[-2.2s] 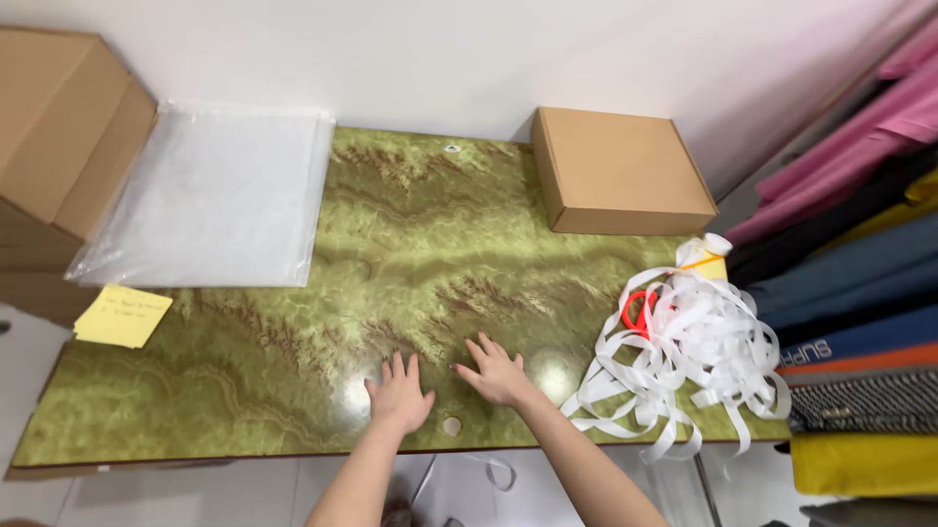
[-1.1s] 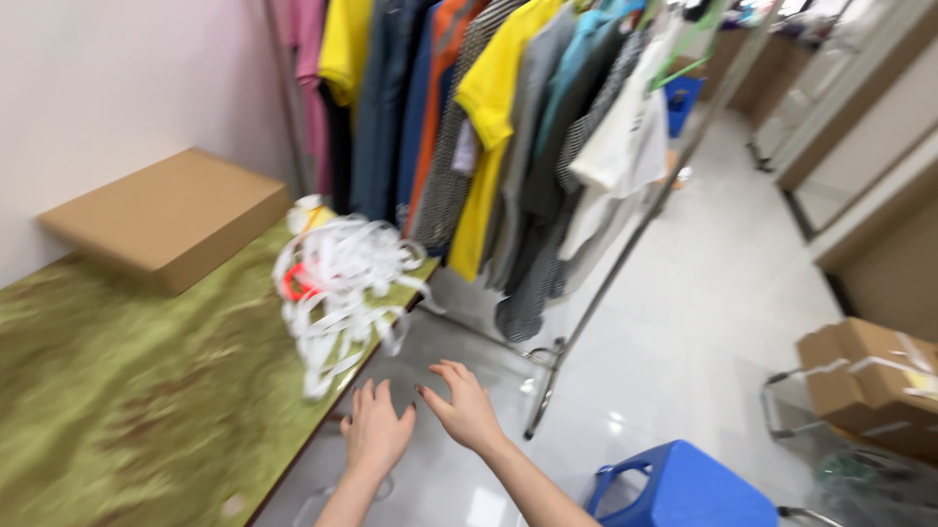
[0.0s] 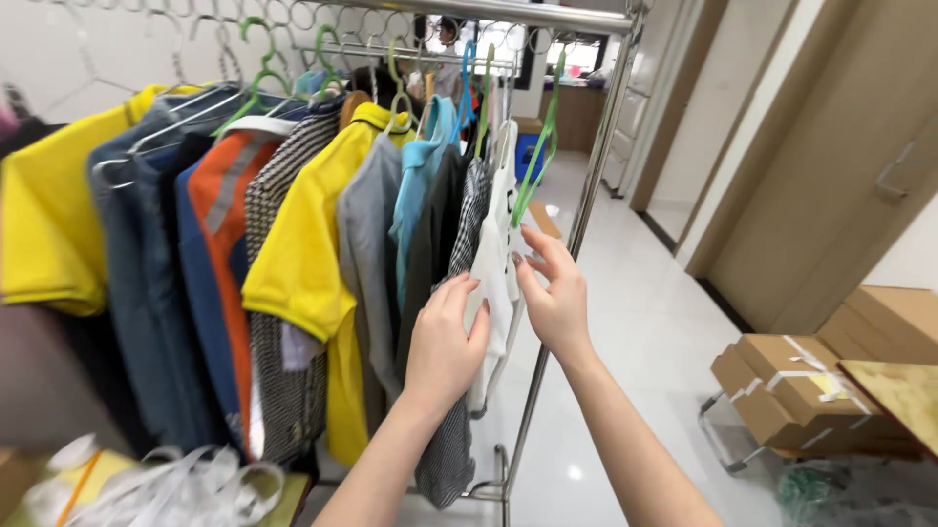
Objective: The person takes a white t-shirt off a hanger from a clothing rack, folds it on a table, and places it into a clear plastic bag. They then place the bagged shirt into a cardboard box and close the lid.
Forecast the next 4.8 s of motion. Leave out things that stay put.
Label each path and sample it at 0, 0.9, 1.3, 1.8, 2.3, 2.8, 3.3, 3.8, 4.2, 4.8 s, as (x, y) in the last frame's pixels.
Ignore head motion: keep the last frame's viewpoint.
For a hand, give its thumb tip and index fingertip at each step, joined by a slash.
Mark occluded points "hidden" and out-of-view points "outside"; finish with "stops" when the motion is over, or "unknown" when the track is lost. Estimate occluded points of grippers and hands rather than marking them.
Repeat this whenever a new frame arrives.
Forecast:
white t-shirt with black lettering: (498, 263) (497, 249) (529, 241) (546, 251) (533, 240) (530, 233) (558, 279) (596, 416) (582, 425) (554, 436)
silver wire hanger: (509, 117) (508, 129) (527, 114) (532, 111) (528, 105) (527, 98) (549, 145) (571, 269) (583, 306) (567, 335)
left hand: (483, 304)/(477, 283) (497, 232)/(494, 212) (494, 227)/(494, 211) (500, 226)/(498, 212) (502, 230)/(500, 215) (502, 232)/(502, 218) (503, 224)/(493, 201) (539, 292)/(529, 277) (518, 325)/(509, 326) (501, 348)/(493, 349)
right hand: (518, 258)/(522, 229) (505, 156)/(507, 158) (525, 136)/(523, 139) (539, 135)/(534, 137) (536, 131)/(530, 140) (532, 125)/(527, 138) (566, 179)/(558, 188) (611, 321)/(612, 333) (627, 343)/(627, 357) (570, 350)/(577, 366)

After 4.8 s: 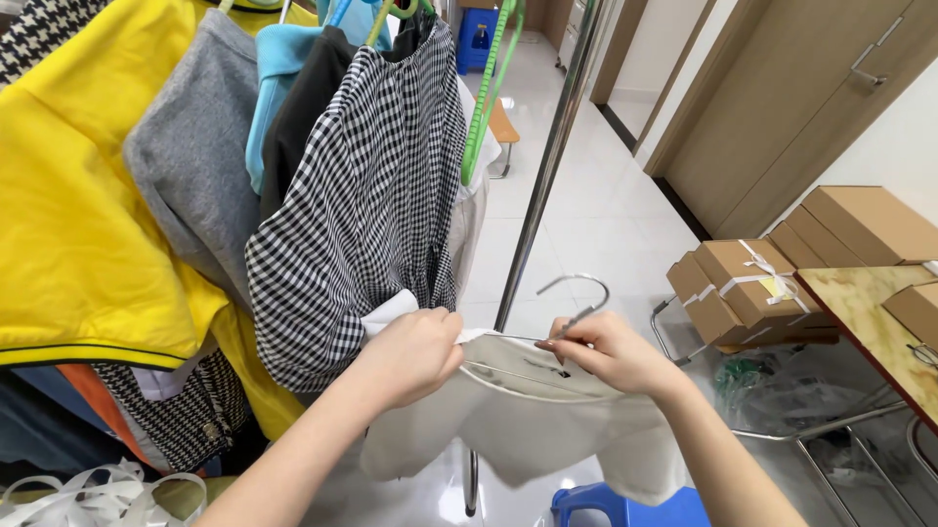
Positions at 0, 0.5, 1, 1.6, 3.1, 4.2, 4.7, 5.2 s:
white t-shirt with black lettering: (528, 417) (525, 431) (450, 437) (450, 350) (462, 347) (457, 309) stops
silver wire hanger: (550, 344) (582, 354) (636, 266) (616, 191) (509, 95) (484, 1) (471, 16) (481, 30)
left hand: (459, 344)/(449, 341) (395, 332)/(394, 345) (439, 346)/(426, 366) (447, 328)/(443, 340) (462, 257)/(443, 271) (460, 260)/(445, 272) (459, 264)/(445, 275) (464, 263)/(446, 281)
right hand: (550, 343)/(559, 362) (600, 361)/(608, 384) (687, 288)/(664, 325) (615, 153)/(633, 215) (493, 19)/(496, 46) outside outside outside/(483, 26)

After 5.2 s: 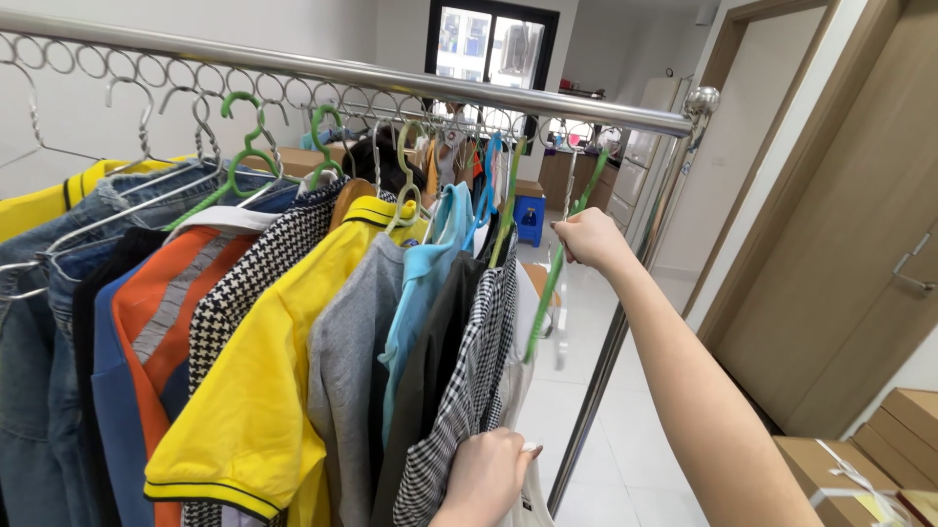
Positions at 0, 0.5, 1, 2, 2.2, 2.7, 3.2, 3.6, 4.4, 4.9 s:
white t-shirt with black lettering: (531, 501) outside outside outside outside hidden hidden hidden hidden hidden
silver wire hanger: (564, 256) (505, 299) (505, 299) (505, 299) (505, 299) (505, 299) hidden hidden hidden hidden
left hand: (537, 448)/(516, 464) (529, 452)/(518, 466) (540, 499)/(516, 515) outside outside unknown
right hand: (567, 233)/(570, 258) (608, 287)/(598, 333) outside outside outside outside unknown

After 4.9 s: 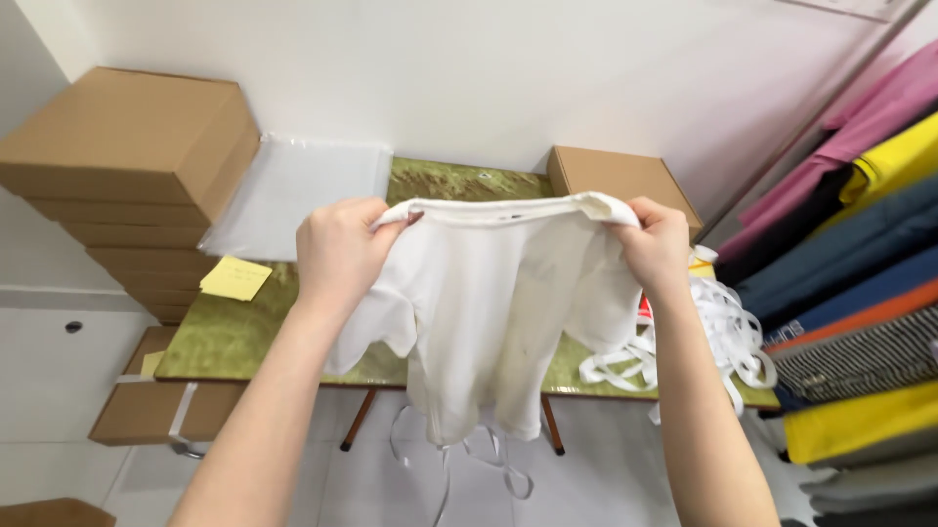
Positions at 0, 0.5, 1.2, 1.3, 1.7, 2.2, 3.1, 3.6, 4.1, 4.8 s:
white t-shirt with black lettering: (491, 300) (467, 179) (455, 236) (454, 232) (453, 227) (470, 235) (481, 201) (479, 212) (498, 198) (525, 191)
left hand: (406, 222)/(387, 235) (413, 110)/(402, 118) (446, 262)/(432, 243) (446, 256)/(410, 214) (462, 223)/(441, 218) (473, 243)/(469, 226) (480, 167)/(470, 189) (482, 240)/(450, 196) (488, 231)/(487, 205) (440, 232)/(438, 221)
right hand: (605, 220)/(608, 220) (549, 124)/(548, 126) (479, 255)/(489, 251) (488, 242)/(515, 229) (459, 235)/(466, 226) (468, 212)/(492, 212) (491, 186)/(495, 194) (490, 204)/(511, 201) (473, 205)/(509, 190) (522, 189)/(535, 174)

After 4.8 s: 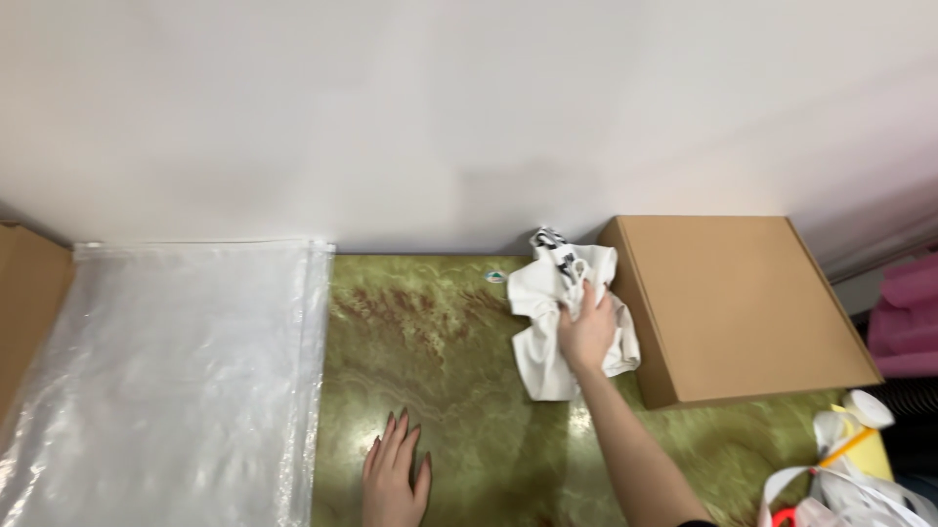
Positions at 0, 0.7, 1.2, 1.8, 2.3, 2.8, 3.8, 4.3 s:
clear plastic zip bag: (176, 392) (176, 392) (176, 392) (176, 392) (181, 411) (161, 469) outside outside
left hand: (427, 458)/(420, 431) (421, 468)/(414, 439) outside/(247, 526) outside outside outside outside outside
right hand: (563, 308)/(585, 282) (525, 348)/(547, 307) (409, 495)/(423, 428) outside/(401, 479) outside/(397, 483) (353, 508)/(352, 516) outside (539, 488)/(541, 511)

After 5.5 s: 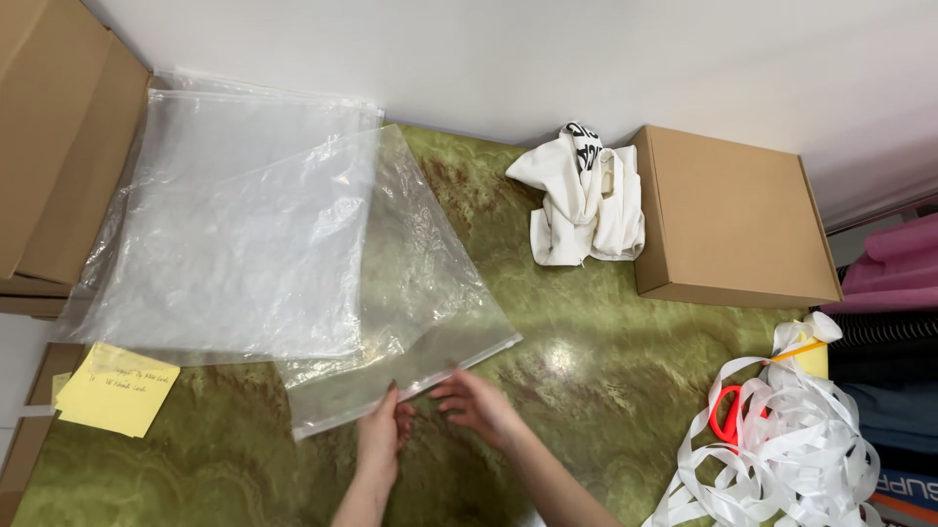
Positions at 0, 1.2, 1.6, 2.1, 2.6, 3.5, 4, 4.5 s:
clear plastic zip bag: (359, 278) (345, 288) (354, 288) (353, 290) (354, 286) (350, 289) (376, 276) (399, 267)
left hand: (397, 387)/(407, 396) (474, 374)/(476, 388) (476, 386)/(468, 411) (409, 402)/(407, 385) (397, 389)/(396, 386) (404, 379)/(406, 386) (463, 335)/(459, 346) (469, 333)/(467, 341)
right hand: (449, 367)/(435, 383) (477, 363)/(487, 387) (488, 362)/(499, 377) (492, 360)/(503, 375) (490, 359)/(502, 377) (487, 325)/(494, 344) (555, 198)/(612, 174) (564, 197)/(598, 181)

